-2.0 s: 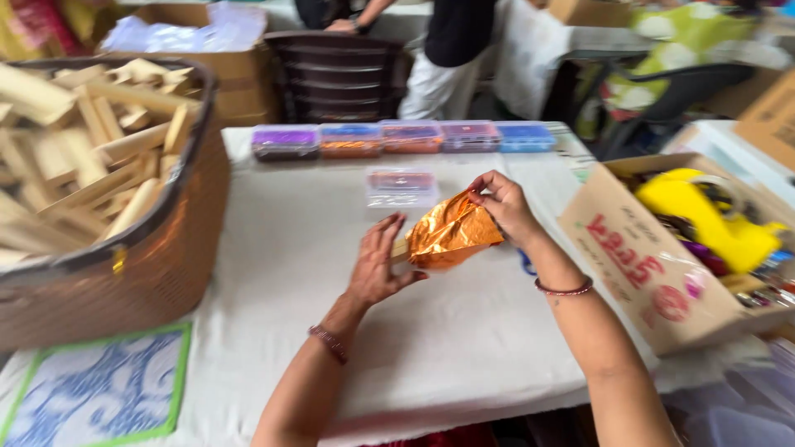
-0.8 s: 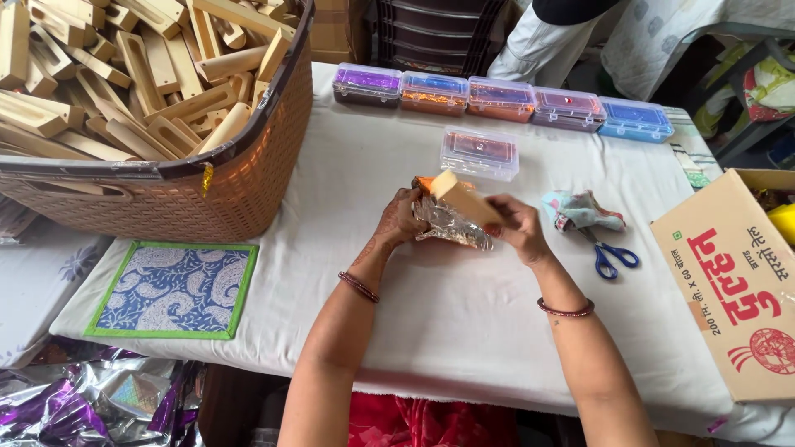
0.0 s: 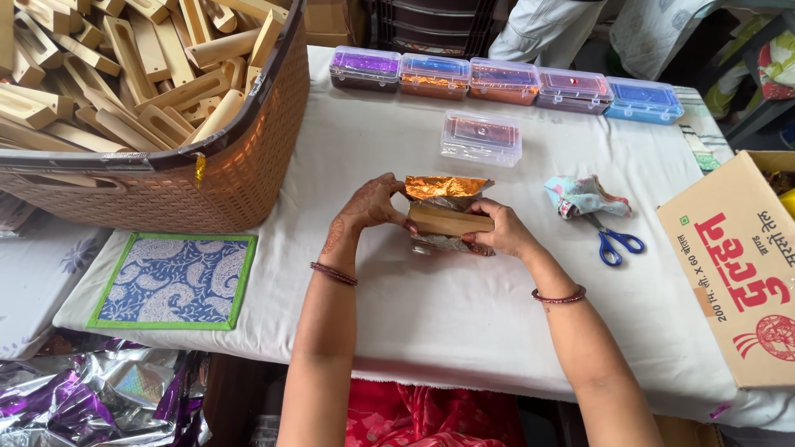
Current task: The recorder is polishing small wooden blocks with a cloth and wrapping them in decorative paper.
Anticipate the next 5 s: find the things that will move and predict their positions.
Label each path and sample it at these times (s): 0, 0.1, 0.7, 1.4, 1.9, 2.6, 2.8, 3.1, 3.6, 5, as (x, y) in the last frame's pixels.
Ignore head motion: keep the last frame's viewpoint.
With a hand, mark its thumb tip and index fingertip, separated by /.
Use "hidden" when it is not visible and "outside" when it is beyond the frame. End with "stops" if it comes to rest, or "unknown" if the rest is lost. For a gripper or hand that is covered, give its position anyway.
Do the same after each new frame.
orange foil wrapping sheet: (447, 202) (455, 201) (447, 211) (452, 206) (449, 210) (452, 212) stops
left hand: (414, 236)/(412, 188) (420, 232)/(420, 200) (449, 235)/(457, 200) (427, 238)/(429, 220) (422, 225)/(425, 212) (431, 216)/(437, 198) (439, 227)/(450, 210) (443, 227)/(449, 214) (446, 221)/(453, 212) (441, 216)/(448, 209)
right hand: (464, 239)/(468, 214) (466, 241)/(466, 217) (469, 263)/(472, 241) (473, 248)/(475, 240) (474, 234)/(481, 230) (471, 225)/(475, 223) (480, 214)/(487, 215) (486, 212)/(485, 220) (466, 233)/(473, 227) (469, 209)/(483, 185)

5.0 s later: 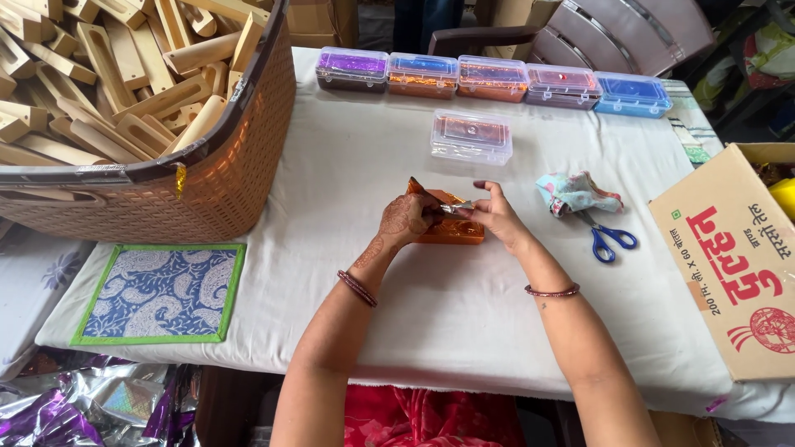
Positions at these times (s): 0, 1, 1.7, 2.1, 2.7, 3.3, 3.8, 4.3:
left hand: (433, 218)/(440, 210) (431, 214)/(407, 175) (416, 222)/(424, 210) (406, 227)/(427, 213) (403, 229)/(428, 212) (409, 224)/(429, 211) (426, 220)/(428, 211) (426, 222)/(426, 210)
right hand: (462, 210)/(475, 185) (474, 219)/(473, 213) (466, 219)/(461, 205) (465, 217)/(465, 209) (477, 219)/(470, 204) (474, 216)/(461, 207) (466, 217)/(459, 211) (464, 244)/(460, 222)

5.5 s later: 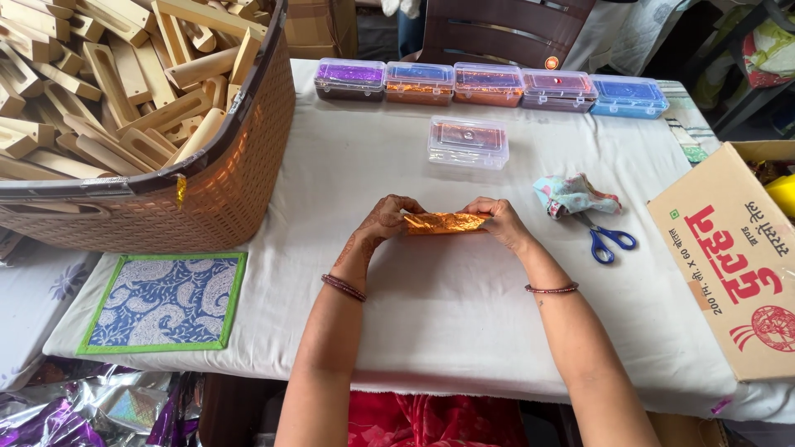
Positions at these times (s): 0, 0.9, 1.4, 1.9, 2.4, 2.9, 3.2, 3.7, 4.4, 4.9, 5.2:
orange foil wrapping sheet: (443, 223) (444, 221) (445, 223) (440, 222) (442, 222) (445, 221) (444, 223) (431, 225) (458, 198) (461, 137) (455, 137)
left hand: (397, 225)/(422, 219) (418, 225)/(427, 211) (427, 218)/(424, 215) (419, 214)/(423, 208) (421, 235)/(419, 220) (423, 218)/(422, 214) (423, 216)/(421, 213) (421, 220)/(420, 216) (436, 144)/(439, 152) (443, 139)/(444, 127) (439, 135)/(441, 132)
right hand: (465, 220)/(458, 213) (465, 229)/(458, 212) (468, 225)/(461, 216) (462, 233)/(458, 218) (468, 227)/(459, 218) (466, 216)/(462, 213) (455, 223)/(461, 196) (448, 232)/(440, 217) (475, 204)/(473, 196) (473, 148)/(472, 142) (477, 147)/(465, 139)

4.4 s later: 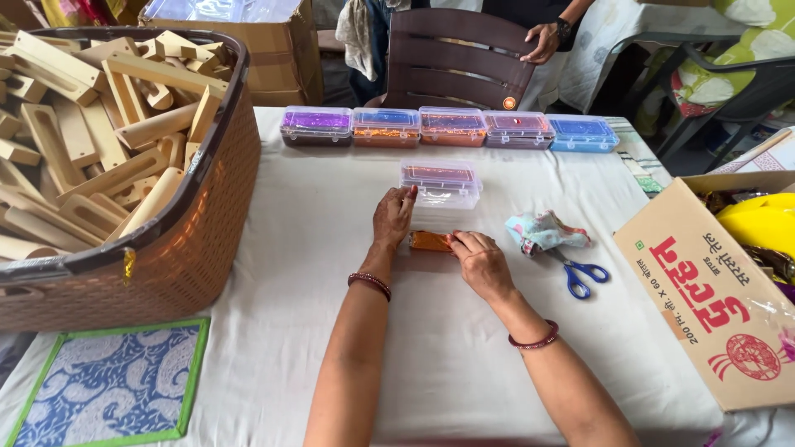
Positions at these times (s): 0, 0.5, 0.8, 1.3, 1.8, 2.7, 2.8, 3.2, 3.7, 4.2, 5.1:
orange foil wrapping sheet: (437, 242) (434, 181) (427, 180) (431, 179) (424, 175) (427, 173) (430, 172) (481, 168) (477, 175) stops
clear plastic hinged box: (440, 186) (433, 184) (437, 178) (436, 182) (433, 175) (428, 177) (432, 177) (479, 171) (476, 179) stops
light blue patterned cloth: (544, 232) (544, 232) (544, 232) (544, 232) (544, 232) (544, 232) (544, 232) (544, 232) (501, 245) (460, 257) (465, 262)
left hand: (410, 189)/(413, 195) (417, 183)/(416, 171) (412, 180)/(413, 176) (418, 189)/(413, 187) (420, 194)/(410, 184) (390, 200)/(380, 179) (396, 206)/(383, 183) (404, 209)/(395, 197) (399, 251)/(389, 225) outside outside
right hand: (454, 248)/(451, 239) (447, 191)/(445, 186) (449, 188)/(437, 181) (446, 180)/(437, 173) (434, 184)/(432, 169) (444, 196)/(433, 178) (448, 194)/(438, 183) (483, 211)/(485, 190) (540, 246)/(534, 239) (456, 257)/(462, 253) (459, 261)/(466, 254)

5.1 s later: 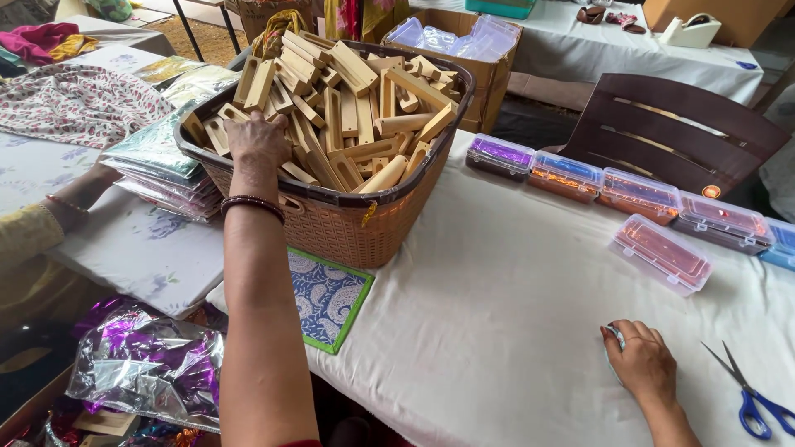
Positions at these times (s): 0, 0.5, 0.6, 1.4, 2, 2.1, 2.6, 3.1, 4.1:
light blue patterned cloth: (614, 335) (614, 338) (613, 339) (619, 340) (613, 339) (606, 332) (585, 318) (612, 316) (614, 312)
slotted wooden block: hidden hidden (267, 85) (558, 280) (545, 280) (545, 279) (545, 289) (573, 310) (574, 303)
slotted wooden block: hidden hidden (289, 105) (572, 307) (556, 312) (555, 315) (548, 321) (567, 351) (573, 343)
left hand: (283, 139)/(284, 125) (269, 120)/(267, 122) (266, 112)/(262, 103) (546, 293)/(531, 279) (522, 284)/(515, 275) (524, 276)/(514, 276) (525, 289)/(514, 284) (539, 346)/(556, 293) (550, 352)/(557, 298)
right hand: (605, 331)/(615, 328) (601, 334)/(612, 331) (602, 334)/(611, 331) (597, 336)/(610, 324) (609, 338)/(609, 327) (607, 330)/(610, 323) (583, 313)/(596, 304) (611, 304)/(630, 298) (609, 318)/(615, 304)

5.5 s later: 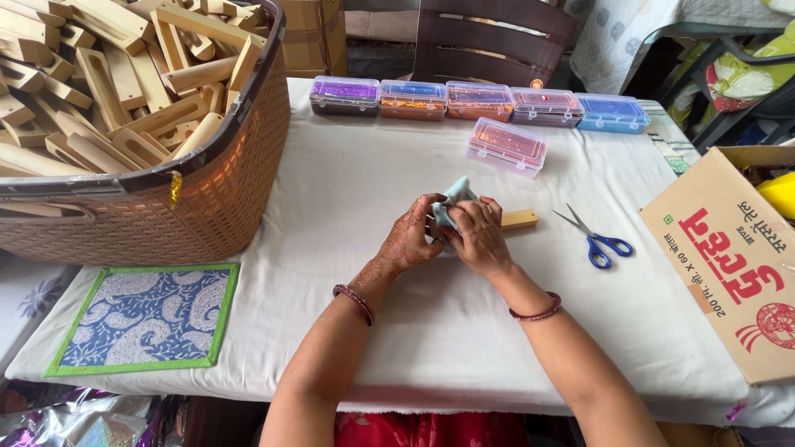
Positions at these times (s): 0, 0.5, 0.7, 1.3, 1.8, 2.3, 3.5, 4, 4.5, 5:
light blue patterned cloth: (452, 205) (472, 197) (450, 201) (474, 185) (492, 206) (455, 212) (437, 222) (476, 203) (464, 210) (428, 224)
slotted wooden block: (435, 217) (446, 210) (433, 212) (449, 206) (431, 205) (433, 230) hidden (453, 220) (433, 226) (454, 212)
slotted wooden block: (507, 221) (507, 221) (507, 221) (507, 221) (507, 221) (441, 246) hidden (458, 232) (441, 239) (465, 236)
left hand: (441, 242)/(442, 200) (429, 212)/(426, 205) (426, 209)/(430, 208) (436, 211)/(428, 212) (418, 208)/(405, 207) (456, 249)/(439, 199) (439, 264)/(427, 183) (448, 252)/(444, 217) (417, 263)/(427, 221) (412, 219)/(417, 213)
right hand: (446, 230)/(449, 211) (454, 220)/(471, 201) (443, 224)/(443, 207) (478, 206)/(470, 190) (494, 209)/(495, 196) (456, 225)/(463, 206) (434, 240)/(429, 223) (484, 206)/(489, 194) (475, 219)/(470, 207) (435, 248)/(427, 228)

